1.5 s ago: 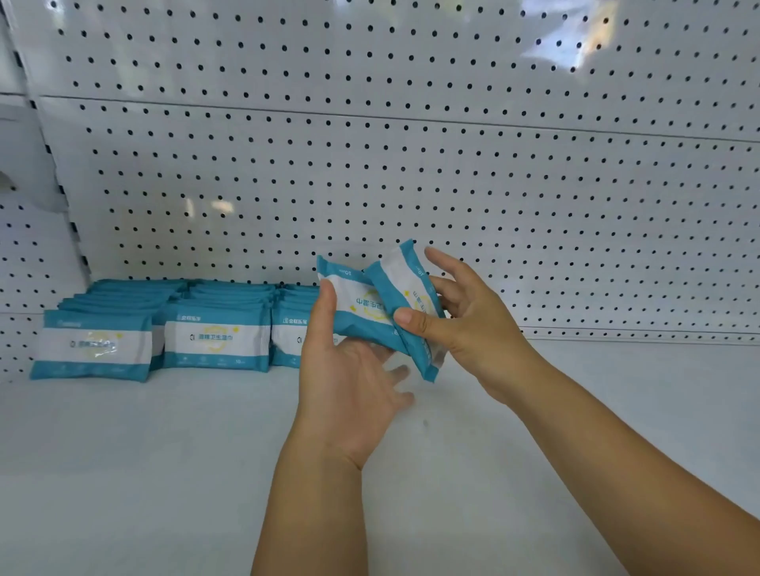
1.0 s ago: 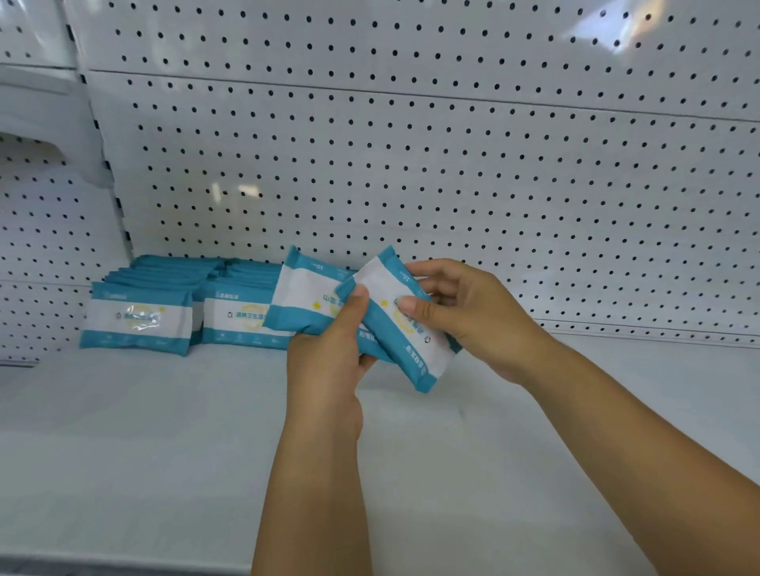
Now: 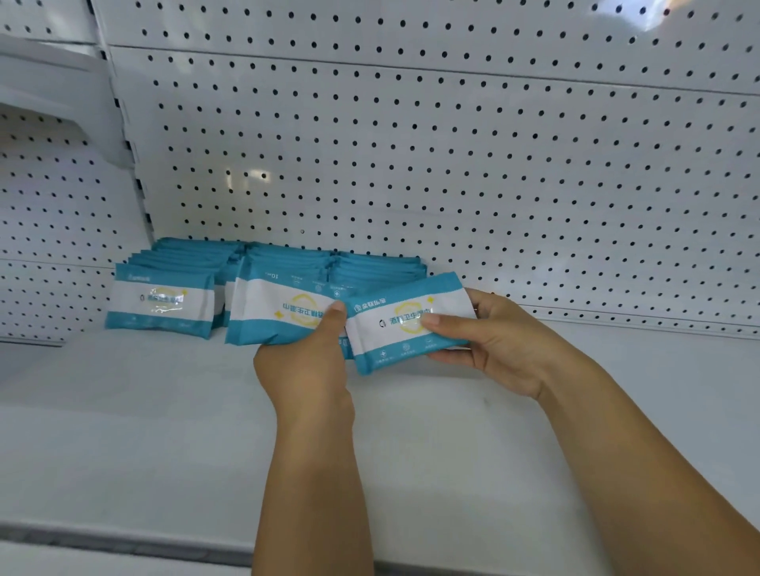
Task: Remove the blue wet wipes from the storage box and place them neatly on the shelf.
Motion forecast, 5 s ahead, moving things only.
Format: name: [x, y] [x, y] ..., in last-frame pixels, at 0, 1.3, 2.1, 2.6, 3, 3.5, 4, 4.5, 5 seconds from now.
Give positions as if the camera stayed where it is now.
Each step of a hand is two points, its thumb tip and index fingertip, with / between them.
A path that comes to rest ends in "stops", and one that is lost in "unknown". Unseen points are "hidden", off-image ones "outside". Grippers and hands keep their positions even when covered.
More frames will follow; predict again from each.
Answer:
blue and white wet wipes pack: [410, 321] [377, 323] stops
blue and white wet wipes pack: [289, 309] [338, 321] [326, 313] [323, 313] [319, 319] [308, 311] [310, 303] [277, 300] [277, 300]
left hand: [342, 299]/[310, 299] [306, 289]/[313, 298] [318, 253]/[322, 282] [263, 321]/[247, 301] [230, 321]/[206, 293] [228, 336]/[186, 325] [239, 354]/[203, 332] [366, 317]/[330, 283] outside
right hand: [425, 324]/[416, 304] [414, 277]/[426, 287] [368, 289]/[377, 268] [315, 291]/[326, 299] [298, 323]/[320, 317] [271, 319]/[285, 289] [283, 312]/[296, 279] [448, 325]/[460, 277] outside

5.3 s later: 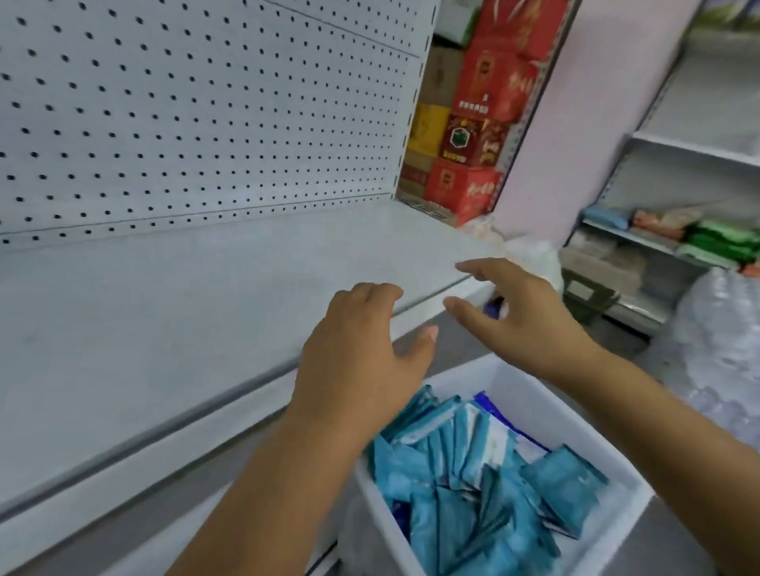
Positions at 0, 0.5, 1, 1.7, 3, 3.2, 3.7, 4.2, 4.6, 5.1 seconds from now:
blue and white wet wipes pack: hidden hidden hidden [471, 406] [245, 230] [127, 212] outside hidden hidden hidden
blue and white wet wipes pack: hidden hidden hidden [443, 380] [202, 291] [70, 271] outside hidden hidden hidden
left hand: [433, 319]/[402, 279] [397, 441]/[374, 405] [389, 459]/[362, 407] [442, 424]/[396, 367] [174, 207]/[171, 221] outside/[21, 219] unknown
right hand: [449, 300]/[455, 263] [446, 427]/[442, 385] [429, 418]/[428, 401] [490, 384]/[490, 384] [275, 213]/[277, 215] [171, 196]/[190, 205] outside unknown

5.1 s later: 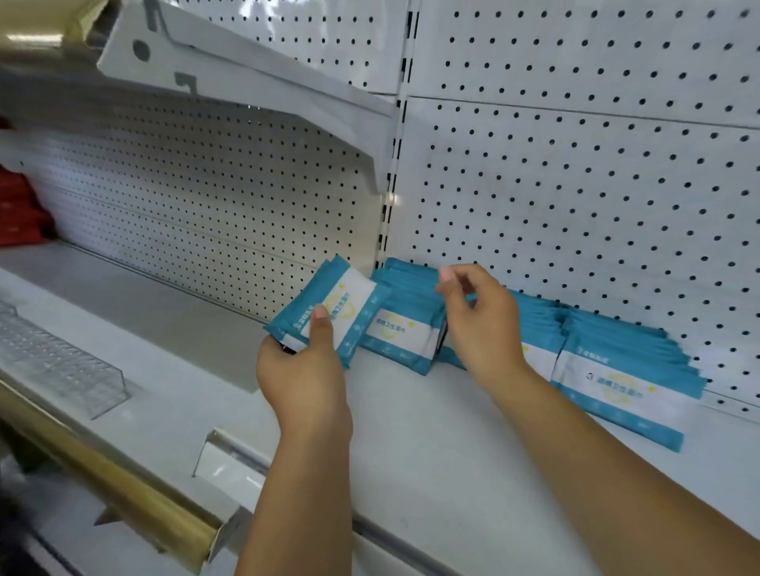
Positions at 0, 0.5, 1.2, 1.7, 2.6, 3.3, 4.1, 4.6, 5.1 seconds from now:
blue and white wet wipes pack: [332, 309] [473, 331] [523, 355] [481, 356] [457, 339] stops
blue and white wet wipes pack: hidden [455, 283] [384, 319] [378, 320] [537, 383] [626, 406] [597, 389] [616, 394] [616, 394]
left hand: [318, 304]/[310, 311] [439, 304]/[438, 303] [370, 323]/[370, 321] [365, 320]/[367, 319] [528, 368]/[530, 371] [602, 390]/[559, 359] [585, 447]/[509, 376] outside/[714, 401] unknown
right hand: [442, 272]/[437, 279] [519, 325]/[520, 319] [544, 356]/[563, 376] [489, 368]/[519, 342] [612, 365]/[606, 369] [703, 407]/[711, 409] [659, 395]/[692, 379] outside unknown

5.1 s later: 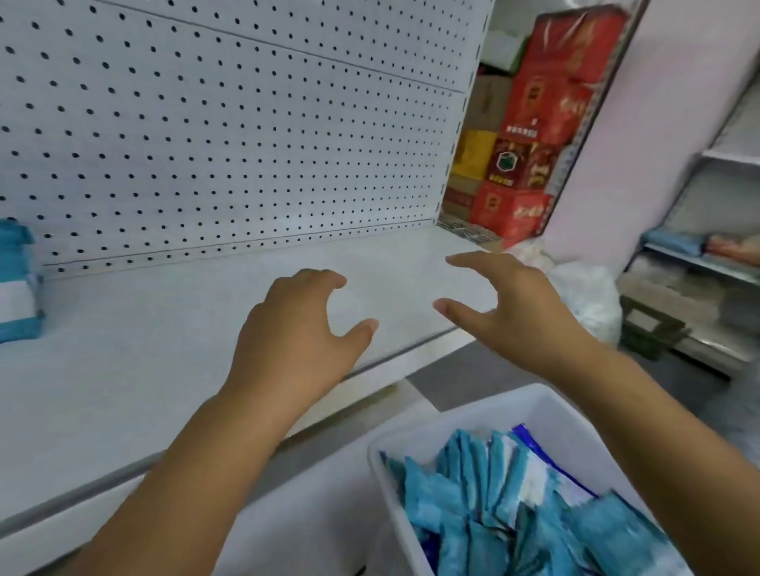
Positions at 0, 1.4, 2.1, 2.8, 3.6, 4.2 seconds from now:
blue and white wet wipes pack: hidden hidden [513, 458] [442, 371] outside outside
blue and white wet wipes pack: hidden hidden [502, 411] [408, 317] outside outside
left hand: [377, 312]/[346, 269] [443, 531]/[424, 478] [493, 444]/[445, 395] [417, 360]/[404, 339] outside outside
right hand: [437, 303]/[445, 258] [504, 500]/[516, 469] [513, 421]/[517, 410] [472, 328]/[459, 330] [30, 225]/[42, 216] outside

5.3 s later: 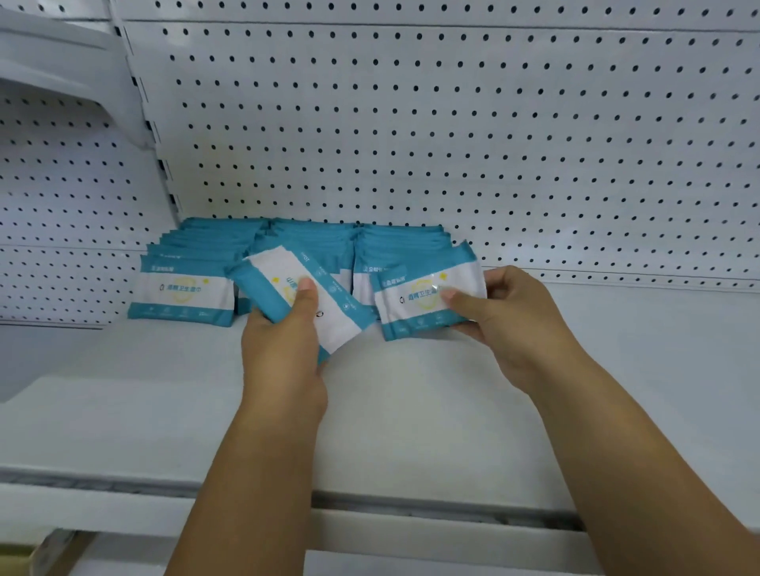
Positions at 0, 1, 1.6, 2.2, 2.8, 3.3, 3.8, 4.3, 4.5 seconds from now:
blue and white wet wipes pack: [427, 292] [384, 302] stops
blue and white wet wipes pack: [315, 299] [274, 291] [281, 296] [299, 280] [258, 280] [207, 288] [176, 287] stops
blue and white wet wipes pack: hidden hidden [238, 284] [253, 290] [144, 304] [108, 305] [106, 295] [220, 332] [261, 297]
left hand: [310, 276]/[303, 276] [307, 278]/[299, 271] [296, 278]/[301, 269] [306, 298]/[296, 277] [143, 285]/[153, 283] [105, 289]/[120, 285] [56, 279]/[116, 269] [229, 266]/[256, 304] [271, 297]/[279, 308]
right hand: [443, 294]/[465, 286] [416, 256]/[430, 249] [346, 306]/[359, 311] [368, 265]/[385, 267] [338, 284]/[351, 276] [292, 291]/[311, 268] [289, 269]/[324, 238] [282, 253]/[296, 288] [342, 236]/[345, 268]

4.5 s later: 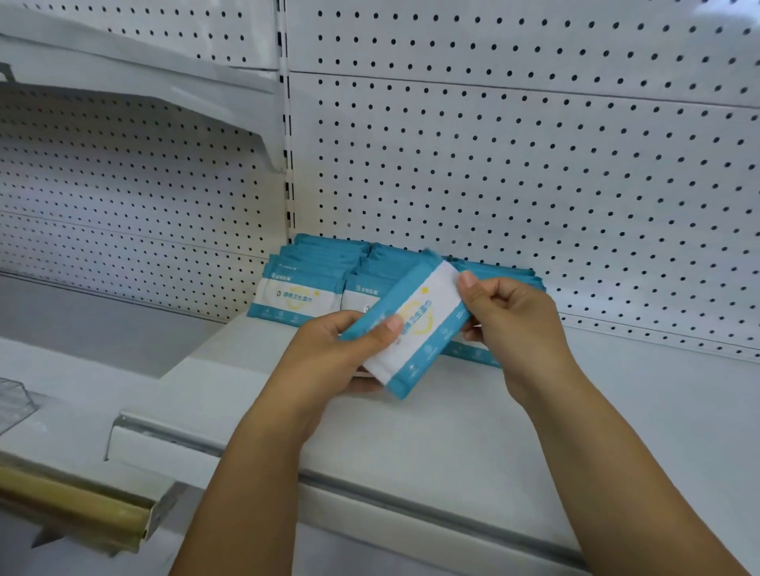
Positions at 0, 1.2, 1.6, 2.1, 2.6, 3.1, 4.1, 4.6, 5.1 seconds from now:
blue and white wet wipes pack: [410, 323] [325, 298] [275, 302] [275, 311] [271, 312] hidden hidden hidden hidden
left hand: [402, 322]/[396, 330] [233, 323]/[206, 322] [250, 338]/[214, 349] [245, 337]/[210, 342] [389, 320]/[361, 298] outside outside outside outside
right hand: [464, 275]/[462, 303] [348, 288]/[366, 276] [294, 300]/[316, 287] [300, 296]/[320, 269] [456, 325]/[468, 277] outside outside outside outside

